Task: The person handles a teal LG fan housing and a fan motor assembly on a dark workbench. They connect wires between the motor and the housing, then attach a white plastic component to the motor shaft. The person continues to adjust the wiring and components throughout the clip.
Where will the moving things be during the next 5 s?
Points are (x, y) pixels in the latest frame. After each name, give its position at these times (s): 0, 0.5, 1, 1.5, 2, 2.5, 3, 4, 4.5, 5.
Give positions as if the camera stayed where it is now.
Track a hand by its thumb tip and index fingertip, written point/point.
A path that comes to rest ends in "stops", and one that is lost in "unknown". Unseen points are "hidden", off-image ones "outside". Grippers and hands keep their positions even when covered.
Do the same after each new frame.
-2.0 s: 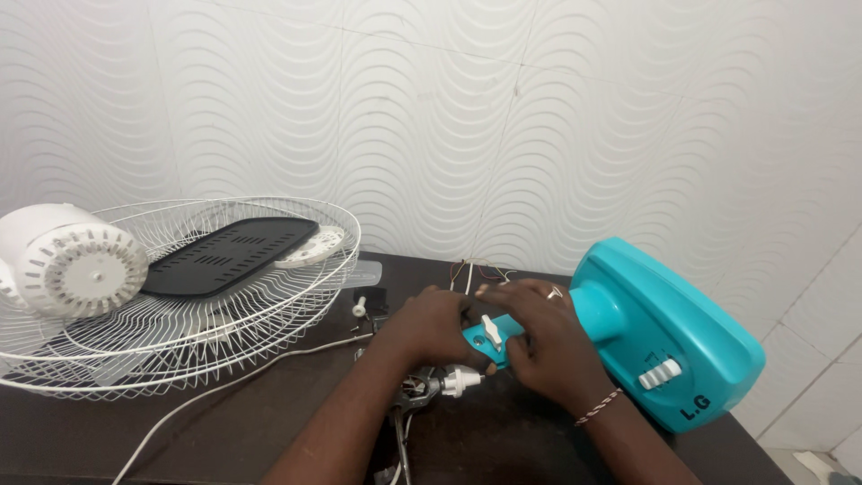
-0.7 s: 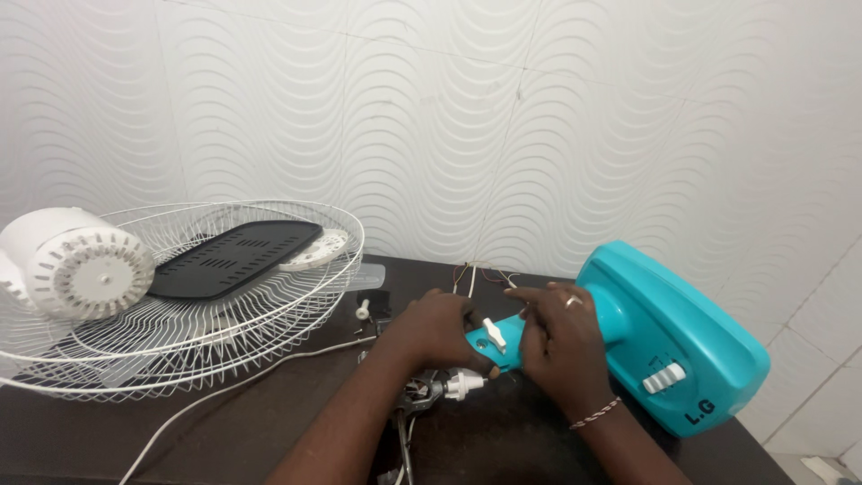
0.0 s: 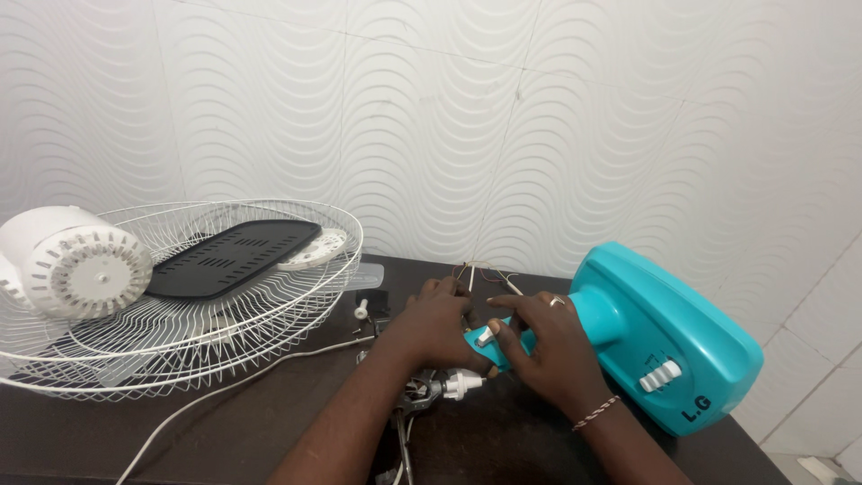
left hand: (486, 378)/(464, 332) (485, 373)/(467, 331) (486, 381)/(465, 334) (489, 380)/(466, 333) (487, 380)/(465, 333) (488, 382)/(466, 335) (487, 382)/(464, 338) (495, 377)/(468, 338) (489, 350)/(472, 340) (482, 345)/(473, 335)
right hand: (492, 328)/(493, 303) (494, 351)/(475, 322) (497, 332)/(493, 310) (514, 346)/(485, 319) (516, 342)/(492, 294) (508, 354)/(487, 310) (518, 354)/(499, 295) (519, 356)/(504, 299) (520, 340)/(508, 306) (531, 347)/(517, 299)

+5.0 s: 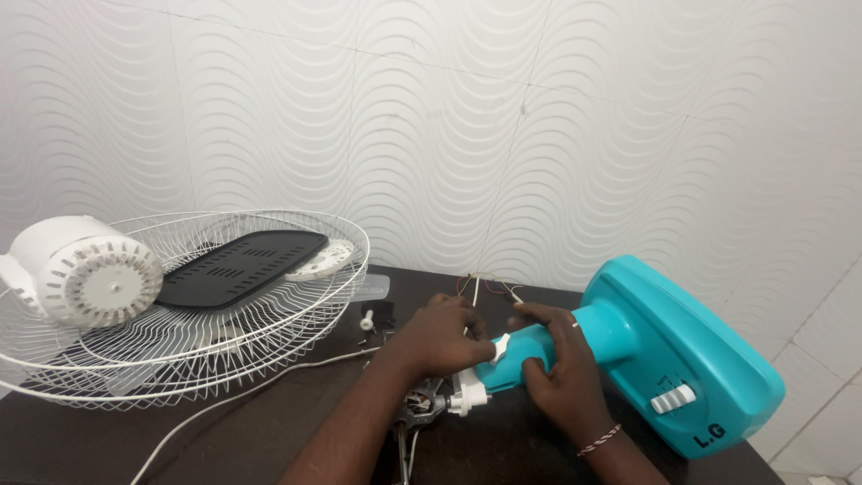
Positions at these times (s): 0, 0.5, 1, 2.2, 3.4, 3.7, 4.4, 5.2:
left hand: (487, 355)/(478, 345) (502, 375)/(474, 347) (484, 373)/(475, 346) (492, 401)/(468, 350) (493, 399)/(471, 349) (494, 401)/(472, 348) (487, 349)/(475, 346) (485, 361)/(473, 345)
right hand: (535, 358)/(522, 310) (535, 363)/(516, 308) (511, 365)/(487, 335) (506, 366)/(497, 339) (490, 362)/(499, 332) (512, 356)/(507, 322) (521, 396)/(521, 342) (512, 397)/(530, 334)

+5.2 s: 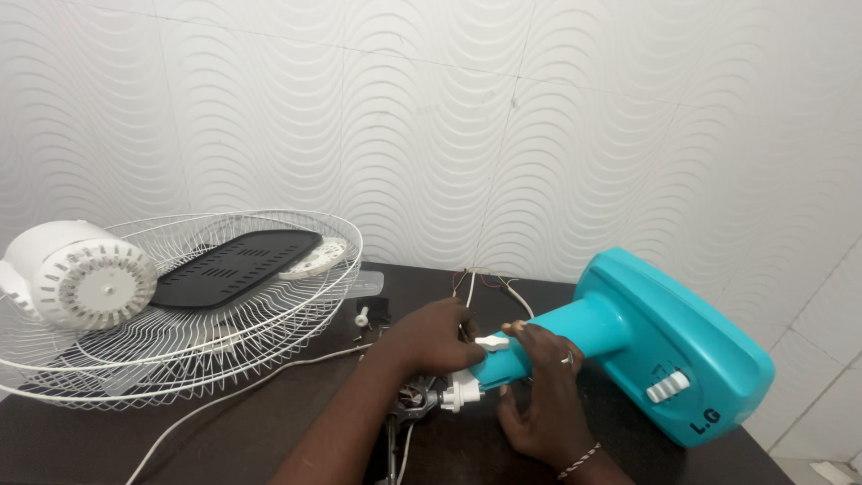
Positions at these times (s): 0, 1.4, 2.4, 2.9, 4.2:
left hand: (476, 356)/(466, 341) (500, 352)/(463, 352) (489, 354)/(495, 332) (483, 332)/(491, 321) (474, 334)/(483, 305)
right hand: (504, 391)/(519, 328) (556, 348)/(549, 388) (551, 339)/(541, 360) (552, 341)/(541, 362) (552, 341)/(546, 366)

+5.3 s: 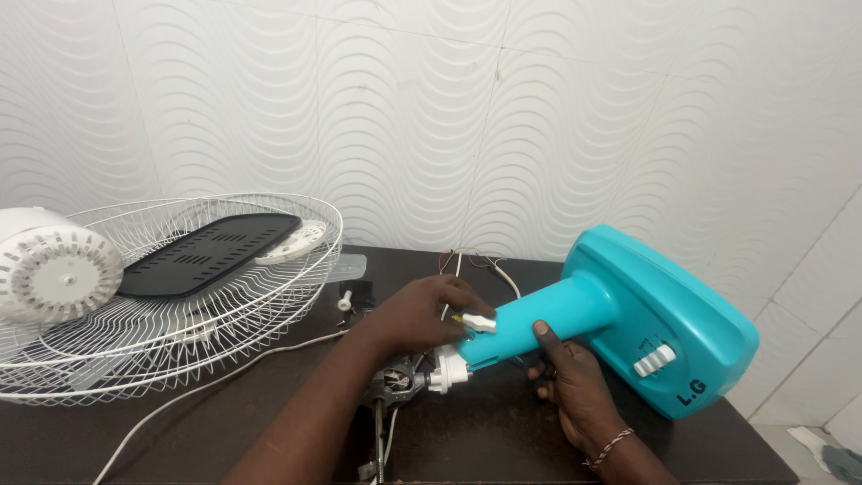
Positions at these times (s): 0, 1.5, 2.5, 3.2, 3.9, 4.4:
left hand: (471, 339)/(496, 314) (461, 325)/(485, 307) (468, 331)/(472, 308) (473, 336)/(465, 316) (474, 334)/(464, 302) (464, 319)/(463, 290)
right hand: (541, 325)/(533, 346) (534, 321)/(522, 355) (494, 323)/(487, 298) (503, 336)/(490, 311) (518, 328)/(505, 271) (523, 324)/(507, 279)

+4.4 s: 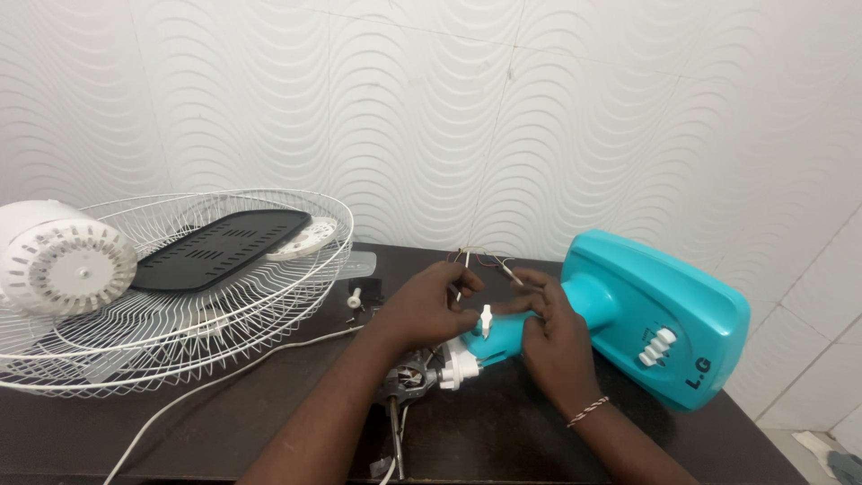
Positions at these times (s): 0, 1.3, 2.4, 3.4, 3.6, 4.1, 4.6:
left hand: (476, 318)/(475, 288) (465, 316)/(470, 282) (476, 317)/(475, 280) (476, 314)/(472, 271) (492, 334)/(469, 276) (482, 327)/(470, 276) (485, 333)/(470, 278)
right hand: (535, 322)/(520, 278) (538, 327)/(522, 261) (524, 320)/(503, 273) (538, 325)/(510, 271) (531, 326)/(508, 258) (536, 328)/(509, 265) (533, 326)/(509, 268)

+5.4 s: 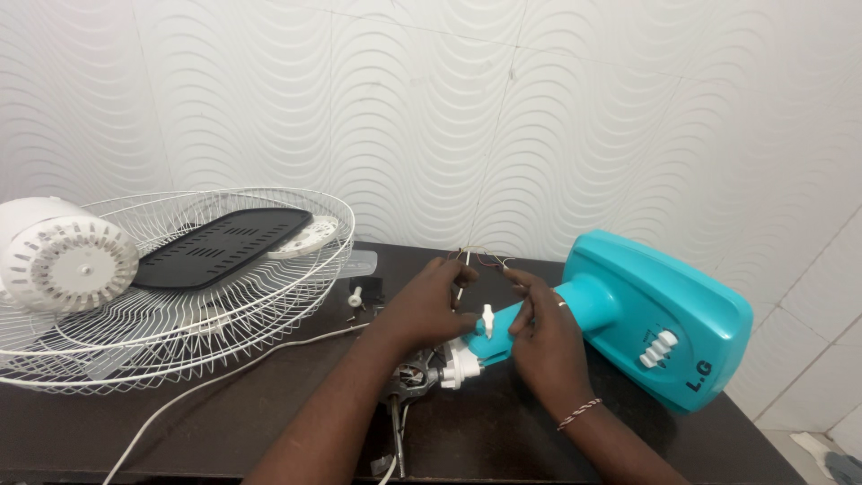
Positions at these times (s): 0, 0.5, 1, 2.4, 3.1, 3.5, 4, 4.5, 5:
left hand: (474, 323)/(470, 279) (479, 330)/(480, 299) (483, 373)/(484, 302) (458, 283)/(462, 274) (384, 276)/(397, 272) (353, 319)/(361, 298) (339, 330)/(345, 318) stops
right hand: (530, 325)/(509, 270) (508, 354)/(492, 289) (515, 361)/(496, 310) (508, 363)/(495, 311) (506, 372)/(498, 314) (516, 372)/(500, 314) (517, 370)/(500, 317) (516, 374)/(499, 318) (517, 372)/(505, 308)

